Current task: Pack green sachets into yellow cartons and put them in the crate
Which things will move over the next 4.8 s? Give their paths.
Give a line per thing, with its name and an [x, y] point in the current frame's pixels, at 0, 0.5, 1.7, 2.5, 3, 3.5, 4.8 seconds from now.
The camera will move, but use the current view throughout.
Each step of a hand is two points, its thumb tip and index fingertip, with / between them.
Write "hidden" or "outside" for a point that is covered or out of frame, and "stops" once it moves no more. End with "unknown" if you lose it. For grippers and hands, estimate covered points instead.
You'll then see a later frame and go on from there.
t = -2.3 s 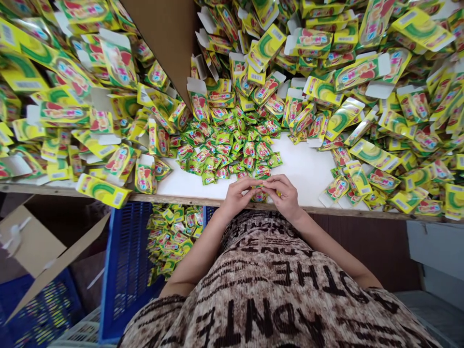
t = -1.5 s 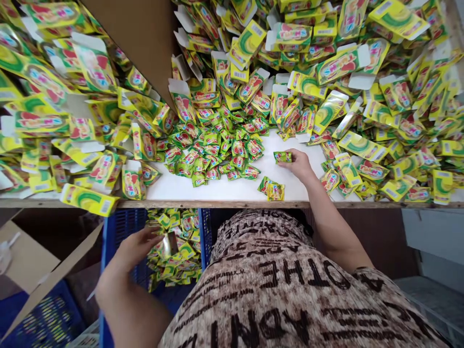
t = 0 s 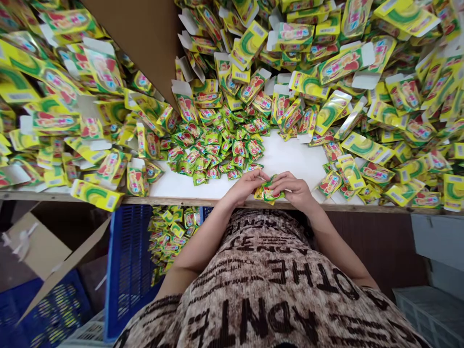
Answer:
bunch of green sachets: [270, 191] [268, 187] [283, 185] [296, 158] [276, 166] [261, 181] hidden
yellow carton: [186, 103] [186, 103] [186, 101] [259, 160] [265, 178] [263, 188] [266, 189]
left hand: [269, 183]/[269, 181] [263, 179]/[264, 180] [217, 121]/[210, 116] [249, 162]/[244, 140] [269, 184]/[263, 169] [272, 191]/[269, 184] [265, 183]/[266, 179]
right hand: [280, 189]/[274, 195] [277, 187]/[274, 193] [279, 187]/[285, 192] [287, 166]/[288, 164] [276, 169]/[275, 171] [264, 182]/[265, 187] [268, 183]/[267, 180]

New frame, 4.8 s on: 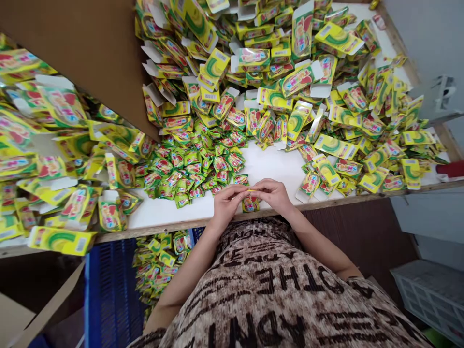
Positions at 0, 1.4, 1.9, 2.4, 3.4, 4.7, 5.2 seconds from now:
yellow carton: [251, 200] [186, 253] hidden hidden hidden hidden hidden
bunch of green sachets: hidden [257, 167] [257, 187] [257, 195] [268, 176] hidden hidden
yellow carton: hidden [264, 151] [259, 147] [259, 147] [262, 186] [254, 200] [254, 202]
left hand: [248, 194]/[248, 190] [196, 247]/[201, 237] [194, 242]/[197, 238] [253, 162]/[255, 148] [270, 190]/[263, 179] [253, 192]/[254, 187] [258, 200]/[257, 194]
right hand: [250, 194]/[249, 191] [257, 172]/[262, 167] [255, 190]/[260, 185] [255, 197]/[259, 195] [270, 181]/[265, 174] [259, 190]/[255, 188] [261, 196]/[259, 192]

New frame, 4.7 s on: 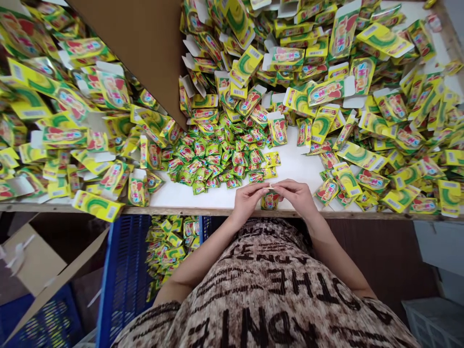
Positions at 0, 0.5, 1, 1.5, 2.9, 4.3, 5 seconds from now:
yellow carton: [269, 198] [269, 200] [267, 197] [171, 254] hidden hidden hidden
bunch of green sachets: [271, 162] [271, 162] [270, 164] [266, 172] [281, 172] [266, 187] [269, 182]
yellow carton: [277, 130] [277, 130] [277, 130] [277, 130] [269, 192] [266, 199] [263, 200]
left hand: [269, 190]/[269, 185] [272, 199]/[272, 193] [266, 200]/[269, 186] [182, 249]/[177, 248] [270, 186]/[267, 183] [270, 195]/[268, 188] [266, 195]/[261, 191]
right hand: [275, 189]/[271, 187] [275, 196]/[274, 191] [275, 164]/[266, 155] [263, 160]/[261, 159] [279, 176]/[276, 176] [273, 189]/[273, 190] [273, 183]/[267, 180]

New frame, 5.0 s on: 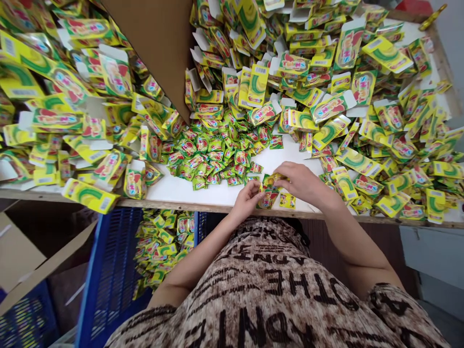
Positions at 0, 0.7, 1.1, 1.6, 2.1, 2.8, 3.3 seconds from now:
left hand: [268, 194]/[263, 190] [273, 193]/[270, 189] [272, 193]/[271, 190] [272, 194]/[267, 189] [268, 189]/[271, 186] [272, 199]/[272, 193] [267, 190]/[272, 189]
right hand: [276, 183]/[270, 179] [277, 183]/[278, 182] [277, 183]/[276, 188] [272, 185]/[270, 186] [272, 186]/[272, 188] [268, 203]/[268, 200] [280, 190]/[277, 181]

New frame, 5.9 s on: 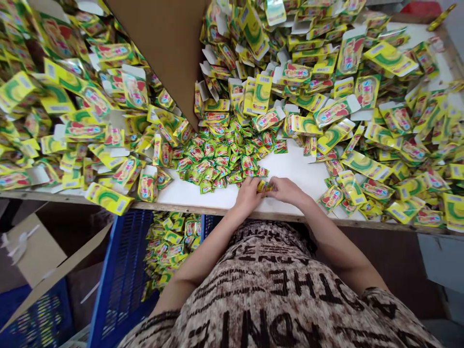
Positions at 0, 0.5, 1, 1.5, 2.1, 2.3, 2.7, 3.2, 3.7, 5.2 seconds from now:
bunch of green sachets: [265, 188] [281, 187] [286, 186] [298, 188] [304, 187] [291, 186] [294, 182] [280, 192] hidden hidden
yellow carton: hidden hidden hidden hidden [272, 186] [270, 187] [274, 198] stops
left hand: [263, 192]/[265, 184] [276, 185]/[273, 186] [282, 181]/[279, 187] [300, 171]/[298, 161] [261, 183]/[269, 181] [270, 189]/[270, 180] [278, 193]/[272, 183] [280, 201]/[278, 195] [271, 193]/[272, 192] [275, 199]/[279, 191]
right hand: [265, 193]/[268, 189] [277, 189]/[279, 178] [284, 188]/[287, 188] [296, 188]/[295, 190] [300, 186]/[300, 186] [286, 190]/[287, 189] [292, 186]/[292, 180] [283, 194]/[280, 192] [286, 195]/[283, 192] [281, 197]/[278, 194]

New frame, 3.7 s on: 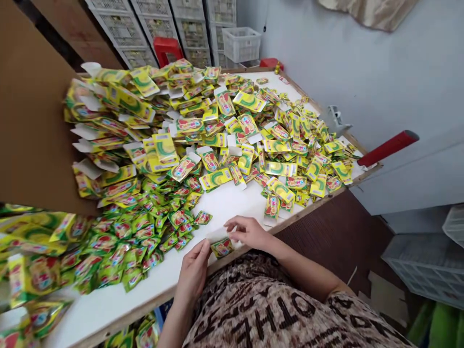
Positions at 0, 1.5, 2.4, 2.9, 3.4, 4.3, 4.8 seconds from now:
yellow carton: [221, 246] [219, 246] outside hidden hidden hidden hidden
bunch of green sachets: hidden hidden [219, 214] [234, 211] [239, 206] [232, 220] [235, 218]
left hand: [210, 242]/[215, 238] [218, 245]/[219, 234] outside [221, 235]/[218, 237] [220, 228]/[221, 227] [233, 223]/[225, 215] [238, 228]/[234, 215]
right hand: [226, 235]/[224, 231] [222, 239]/[219, 238] [224, 219]/[218, 209] [229, 213]/[231, 212] [235, 207]/[243, 207] [232, 225]/[236, 219] [235, 220]/[234, 211]

